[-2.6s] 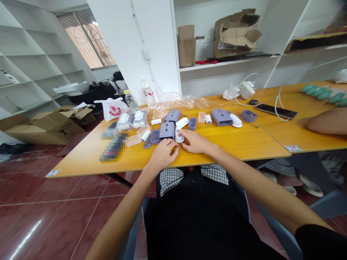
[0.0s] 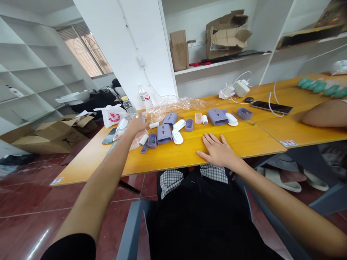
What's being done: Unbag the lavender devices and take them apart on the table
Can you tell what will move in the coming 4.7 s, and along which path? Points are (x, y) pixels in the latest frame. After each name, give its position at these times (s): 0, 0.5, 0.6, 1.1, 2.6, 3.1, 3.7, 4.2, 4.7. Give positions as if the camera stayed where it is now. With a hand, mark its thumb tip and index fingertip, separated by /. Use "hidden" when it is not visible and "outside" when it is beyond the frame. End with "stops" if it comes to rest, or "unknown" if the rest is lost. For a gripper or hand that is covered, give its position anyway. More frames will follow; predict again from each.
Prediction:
lavender lint roller with white brush: hidden (142, 116) (142, 116) (164, 112) (194, 147) (193, 146) stops
clear plastic bag: (144, 116) (142, 115) (142, 115) (167, 110) (201, 145) (198, 144) (202, 143) (204, 142) (199, 141)
left hand: (150, 122)/(142, 114) (147, 122)/(137, 114) (146, 121)/(137, 113) (163, 125)/(161, 105) (188, 158)/(195, 143) (188, 158)/(195, 141) stops
right hand: (197, 151)/(201, 137) (197, 151)/(200, 137) (197, 151)/(200, 138) (200, 149)/(201, 133) (211, 136)/(209, 139) (204, 150)/(210, 151) (217, 131)/(218, 135) (232, 124)/(233, 130) (210, 145)/(214, 143)

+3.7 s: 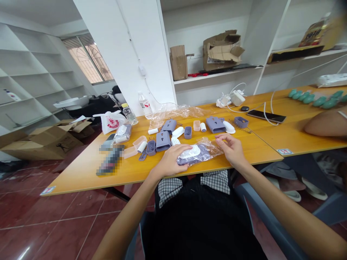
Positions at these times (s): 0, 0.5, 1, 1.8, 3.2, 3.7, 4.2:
clear plastic bag: (201, 151) (203, 150) (198, 150) (199, 150) (195, 157) stops
left hand: (187, 165)/(193, 149) (187, 164)/(192, 148) (188, 163)/(192, 148) (188, 163)/(192, 147) (184, 179)/(180, 150) (188, 180)/(181, 156) (186, 170)/(182, 147)
right hand: (216, 139)/(217, 143) (230, 132)/(231, 138) (209, 153)/(213, 151) (215, 144)/(210, 145) (211, 159)/(205, 150) (211, 155)/(205, 151) (210, 153)/(203, 144)

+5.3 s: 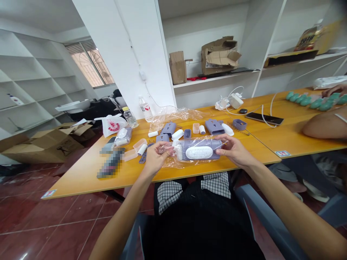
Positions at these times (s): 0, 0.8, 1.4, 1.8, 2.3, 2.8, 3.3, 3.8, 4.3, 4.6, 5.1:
lavender lint roller with white brush: (199, 150) (204, 146) (205, 146) (203, 149) (214, 144) (215, 142) (213, 144) (207, 148) (200, 152) (195, 148) (195, 148)
clear plastic bag: (192, 152) (196, 148) (194, 148) (194, 149) (180, 145) (184, 125) (189, 107) stops
translucent pink cap: (178, 151) (185, 146) (186, 144) (185, 147) (195, 145) (199, 141) (197, 145) (191, 149) (185, 156) (181, 150) (180, 150)
left hand: (176, 150)/(170, 145) (187, 157)/(185, 141) (183, 150)/(175, 149) (185, 151)/(180, 147) (174, 142)/(167, 143) unknown
right hand: (215, 152)/(215, 141) (223, 142)/(224, 135) (224, 150)/(223, 138) (219, 146)/(219, 140) (231, 139)/(230, 133) (228, 135)/(230, 132) (226, 136)/(227, 133) (216, 138)/(219, 139) (204, 140)/(206, 141) (205, 139)/(204, 140) (213, 152)/(213, 143)

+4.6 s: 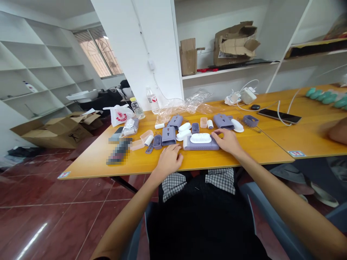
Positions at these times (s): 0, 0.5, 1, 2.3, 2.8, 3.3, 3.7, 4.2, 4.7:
lavender lint roller with white brush: (201, 142) (201, 142) (201, 142) (201, 142) (194, 144) stops
translucent pink cap: (187, 143) (186, 143) (186, 143) (186, 143) (180, 146) stops
left hand: (179, 155)/(181, 148) (183, 156)/(182, 145) (173, 151)/(174, 143) (178, 154)/(178, 147) (184, 155)/(184, 136) (187, 155)/(185, 137) stops
right hand: (212, 133)/(211, 135) (220, 147)/(219, 138) (220, 147)/(218, 138) (216, 147)/(215, 133) (206, 149)/(203, 134) (204, 152)/(201, 135) (204, 155)/(201, 138) stops

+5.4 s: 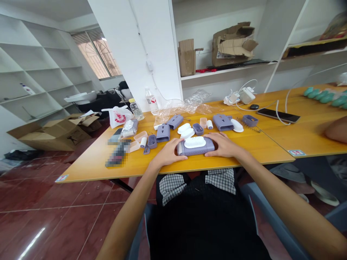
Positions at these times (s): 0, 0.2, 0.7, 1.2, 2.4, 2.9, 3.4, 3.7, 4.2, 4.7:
lavender lint roller with white brush: (196, 147) (196, 147) (195, 146) (197, 145) (198, 145) (198, 145) (198, 145) (198, 145) (198, 145) (201, 152)
translucent pink cap: (180, 149) (180, 149) (176, 148) (172, 144) stops
left hand: (188, 158)/(186, 140) (189, 160)/(185, 141) (184, 158)/(180, 141) (177, 153)/(174, 138) (169, 154)/(170, 147) (170, 155)/(169, 147) (169, 155)/(170, 147) (170, 155)/(170, 147) (168, 154)/(168, 147) (185, 164)/(183, 149)
right hand: (204, 156)/(201, 138) (204, 156)/(200, 138) (204, 155)/(201, 138) (205, 154)/(201, 137) (221, 148)/(217, 137) (220, 148)/(217, 138) (220, 148)/(216, 139) (220, 148)/(215, 139) (212, 153)/(210, 132) (210, 160)/(206, 142)

